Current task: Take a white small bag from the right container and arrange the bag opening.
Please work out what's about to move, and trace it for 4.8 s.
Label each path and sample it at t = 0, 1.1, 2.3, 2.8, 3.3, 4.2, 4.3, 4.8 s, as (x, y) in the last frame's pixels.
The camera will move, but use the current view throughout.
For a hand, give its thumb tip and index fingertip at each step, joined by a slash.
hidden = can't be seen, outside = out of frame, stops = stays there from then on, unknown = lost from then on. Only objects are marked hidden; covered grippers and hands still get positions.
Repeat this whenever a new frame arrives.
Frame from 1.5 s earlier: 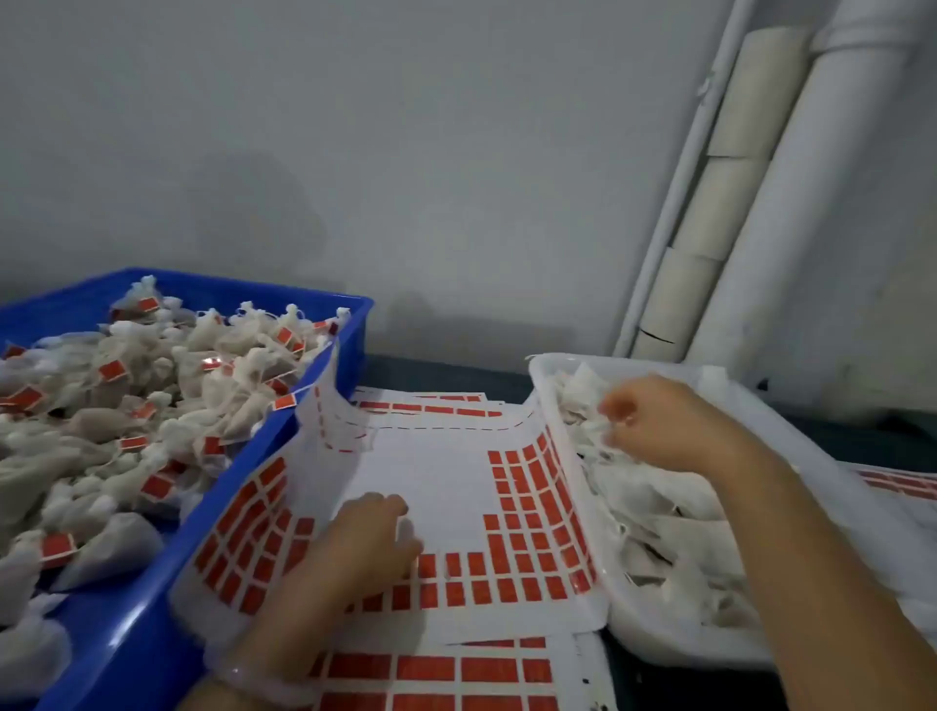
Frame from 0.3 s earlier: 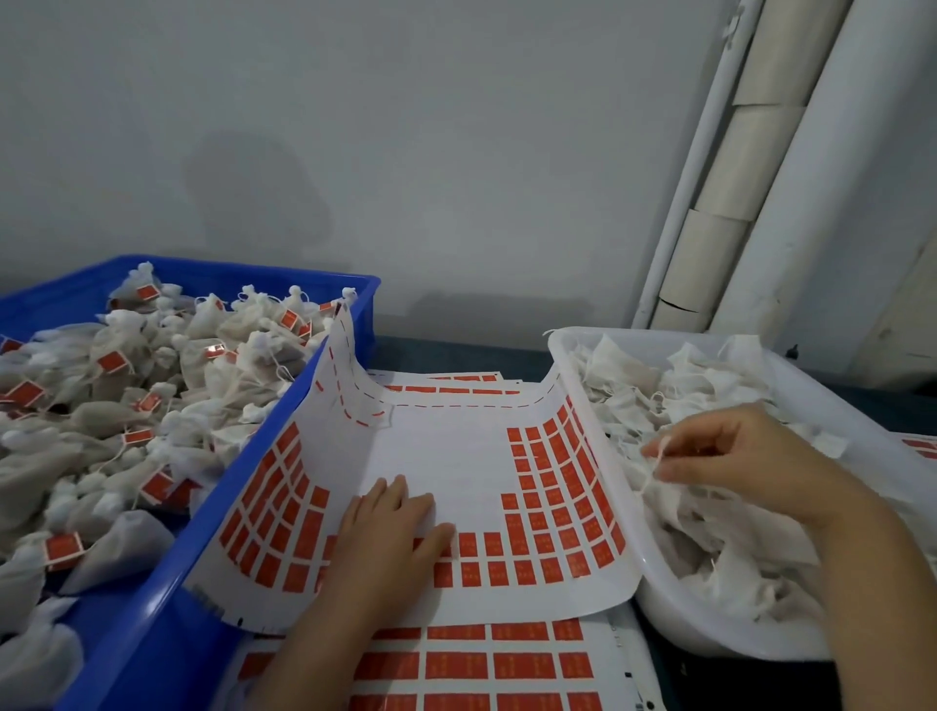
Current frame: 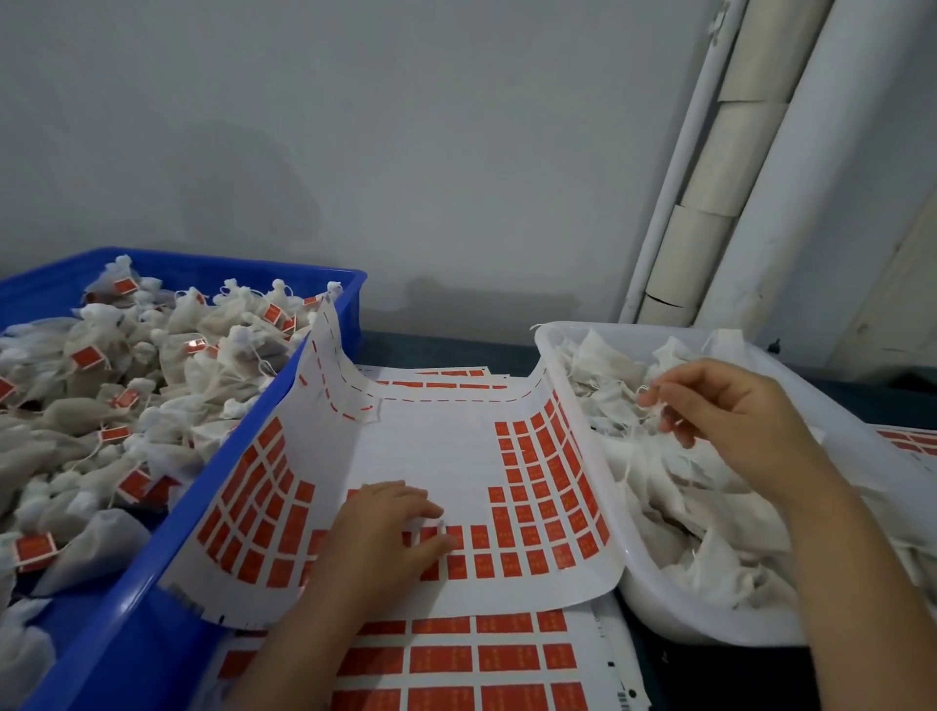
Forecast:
small white drawstring bag: hidden (652, 364) (403, 535) (405, 537) (421, 530) (449, 516) (458, 519) (463, 515)
left hand: (453, 523)/(447, 495) (439, 485)/(430, 457) (432, 490)/(433, 502) (435, 492)/(438, 504) (442, 498)/(444, 488) (434, 533)/(437, 530) (430, 526)/(450, 528) (447, 519)/(454, 512)
right hand: (654, 392)/(646, 393) (650, 319)/(652, 280) (457, 463)/(438, 478) (510, 447)/(481, 467) (512, 444)/(484, 484) (461, 470)/(435, 486) (478, 462)/(452, 486) (483, 464)/(455, 483)

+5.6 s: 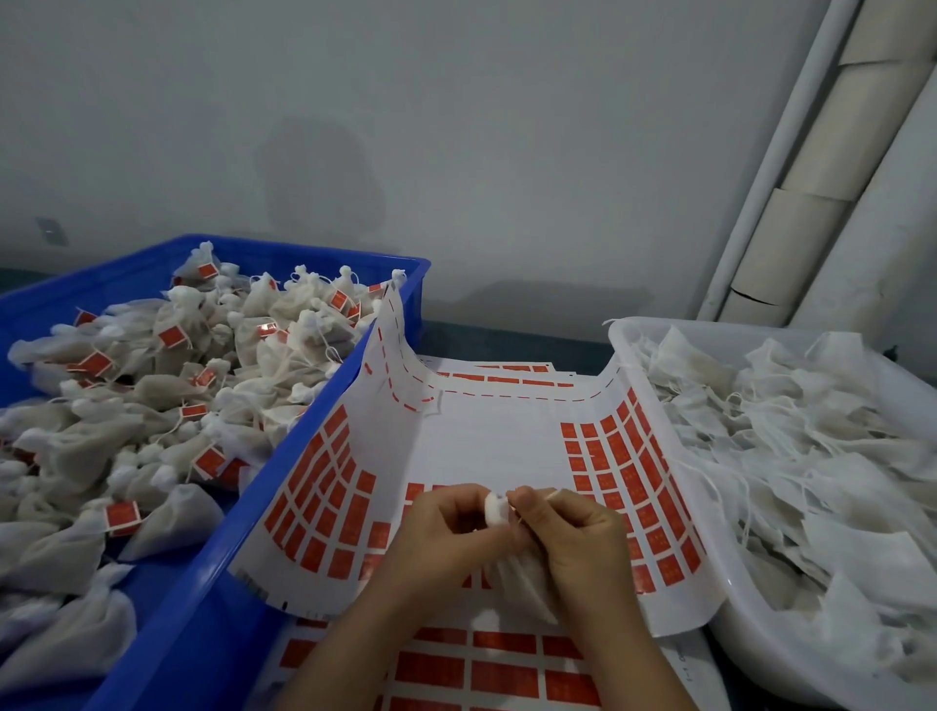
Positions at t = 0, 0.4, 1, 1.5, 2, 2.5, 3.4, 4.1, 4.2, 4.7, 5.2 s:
small white drawstring bag: (518, 564) (497, 561) (517, 555) (525, 564) (523, 588) (533, 577) (498, 547) (494, 567) (495, 568) (506, 539) (494, 552)
left hand: (525, 519)/(527, 519) (519, 505)/(537, 475) (547, 523)/(557, 525) (533, 509)/(536, 509) (534, 536)/(539, 520) (543, 555)/(539, 535) (488, 503)/(515, 528) (490, 497)/(514, 517) (492, 496)/(516, 517) (515, 524)/(498, 490) (508, 558)/(502, 494)
right hand: (515, 497)/(496, 510) (528, 479)/(484, 483) (527, 478)/(535, 523) (552, 474)/(540, 505) (547, 472)/(541, 514) (546, 472)/(541, 508) (496, 501)/(500, 500) (493, 513)/(487, 483) (499, 505)/(490, 487) (513, 484)/(499, 493) (497, 500)/(495, 509)

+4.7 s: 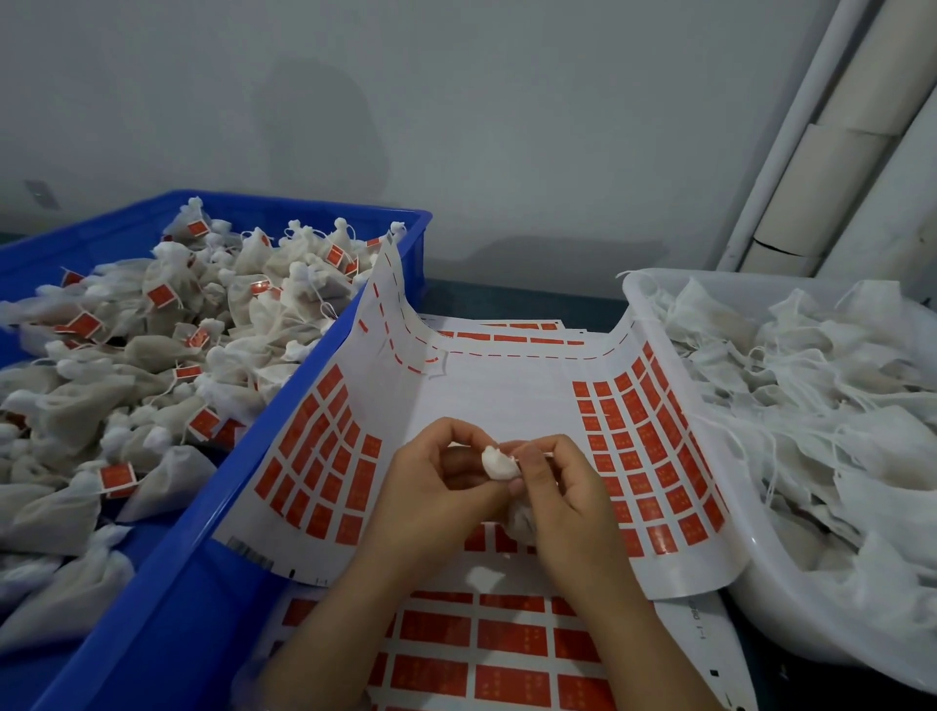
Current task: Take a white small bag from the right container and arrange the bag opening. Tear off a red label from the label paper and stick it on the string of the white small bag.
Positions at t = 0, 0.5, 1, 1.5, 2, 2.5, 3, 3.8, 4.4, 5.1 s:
small white drawstring bag: (512, 498) (500, 512) (520, 527) (519, 534) (518, 526) (501, 546) (524, 543) (510, 551) (451, 507) (424, 517)
left hand: (522, 483)/(503, 449) (515, 518)/(509, 453) (508, 509)/(508, 478) (492, 502)/(504, 495) (487, 484)/(498, 487) (493, 503)/(510, 505) (517, 521)/(524, 509) (513, 517)/(516, 514) (430, 464)/(441, 466) (407, 452)/(421, 436)
right hand: (520, 443)/(505, 452) (503, 459)/(501, 468) (515, 466)/(509, 478) (508, 454)/(502, 480) (516, 445)/(511, 472) (544, 447)/(527, 466) (549, 438)/(519, 460) (534, 453)/(518, 472) (547, 413)/(541, 432) (455, 444)/(441, 441)

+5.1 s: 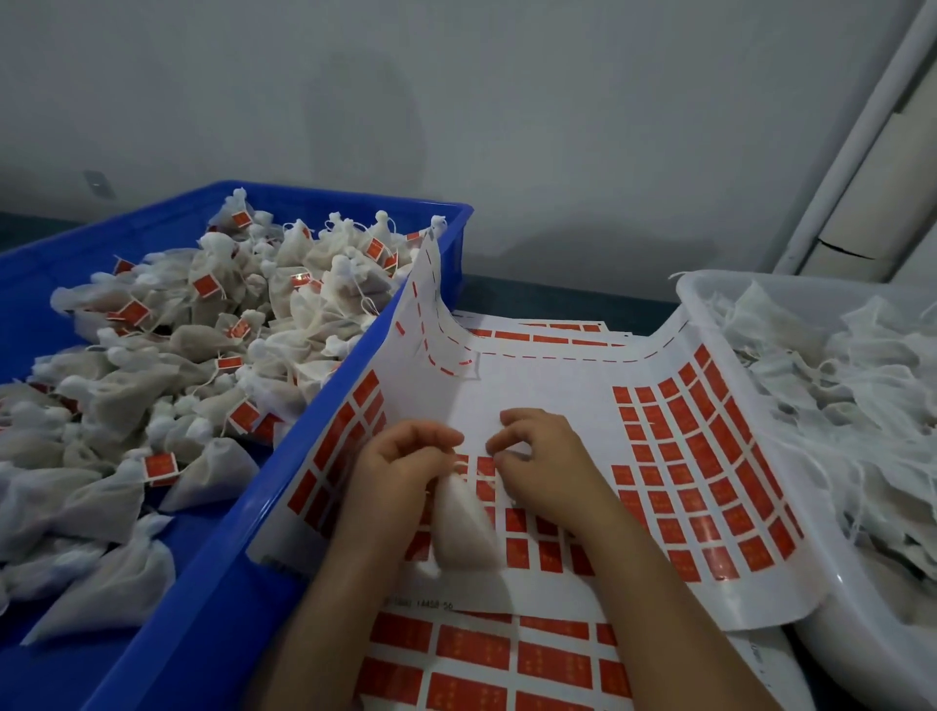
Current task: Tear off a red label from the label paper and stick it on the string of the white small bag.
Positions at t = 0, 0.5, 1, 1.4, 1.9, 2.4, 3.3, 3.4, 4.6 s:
small white drawstring bag: (463, 526) (456, 542) (460, 543) (460, 543) (462, 544) (463, 544) (463, 546) (462, 546) (509, 503)
red two-panel label: (485, 478) (485, 478) (485, 478) (485, 478) (485, 478) (485, 478) (486, 482) (486, 482) (583, 392)
left hand: (446, 456)/(462, 441) (431, 457)/(445, 446) (437, 460)/(449, 448) (439, 458)/(451, 448) (437, 458)/(451, 446) (438, 456)/(452, 445) (439, 453)/(451, 443) (440, 454)/(449, 443) (487, 455)/(475, 436)
right hand: (493, 449)/(478, 444) (489, 463)/(488, 451) (492, 470)/(491, 460) (490, 468)/(487, 449) (493, 465)/(492, 459) (488, 462)/(492, 447) (494, 449)/(485, 449) (495, 447)/(484, 450) (583, 365)/(581, 379)

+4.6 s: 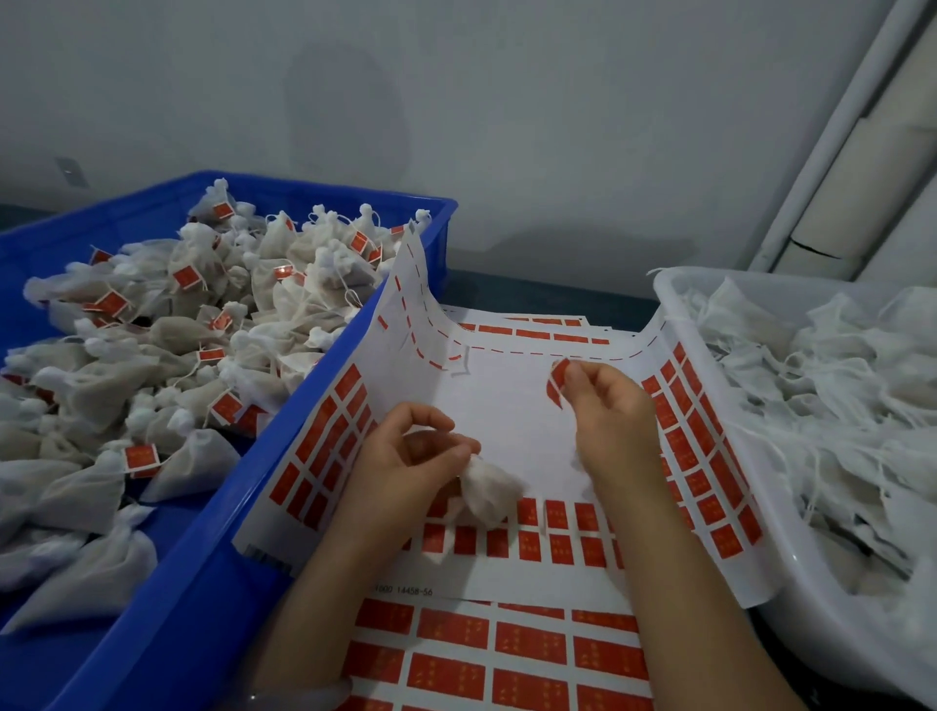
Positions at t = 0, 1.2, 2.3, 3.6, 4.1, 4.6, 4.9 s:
small white drawstring bag: (489, 491) (505, 511) (535, 553) (524, 562) (521, 558) (511, 552) (507, 552)
red two-panel label: (558, 383) (559, 442) (556, 453) (575, 456) (551, 466) (540, 461) (545, 450)
left hand: (468, 445)/(457, 427) (493, 470)/(473, 433) (507, 461)/(471, 452) (526, 495)/(543, 459) (513, 478)/(526, 462) (477, 452)/(503, 450) (471, 451)/(498, 448)
right hand: (561, 359)/(559, 372) (567, 432)/(539, 437) (565, 442)/(552, 457) (568, 436)/(555, 454) (557, 459)/(542, 463) (534, 449)/(527, 457) (541, 440)/(535, 452)

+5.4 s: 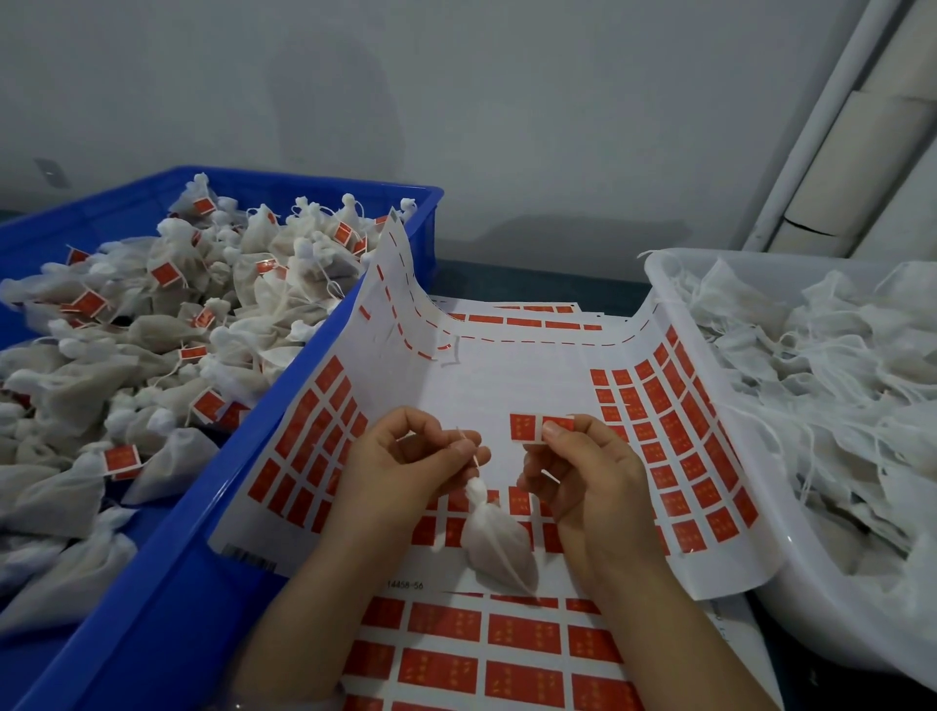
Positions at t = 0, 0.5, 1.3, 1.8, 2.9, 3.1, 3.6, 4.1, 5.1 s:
red two-panel label: (539, 428) (521, 433) (498, 449) (499, 454) (499, 437) (501, 435) (506, 438) stops
left hand: (467, 445)/(458, 443) (499, 457)/(504, 421) (507, 463)/(510, 415) (511, 468)/(515, 417) (484, 444)/(497, 431) (487, 442)/(500, 432) (491, 447)/(484, 436) (489, 444)/(505, 430) (495, 453)/(509, 441)
right hand: (539, 422)/(528, 423) (521, 437)/(520, 431) (496, 439)/(496, 436) (498, 442)/(498, 451) (511, 442)/(504, 410) (512, 438)/(501, 423) (511, 451)/(489, 433) (514, 450)/(507, 430) (512, 454)/(497, 409)

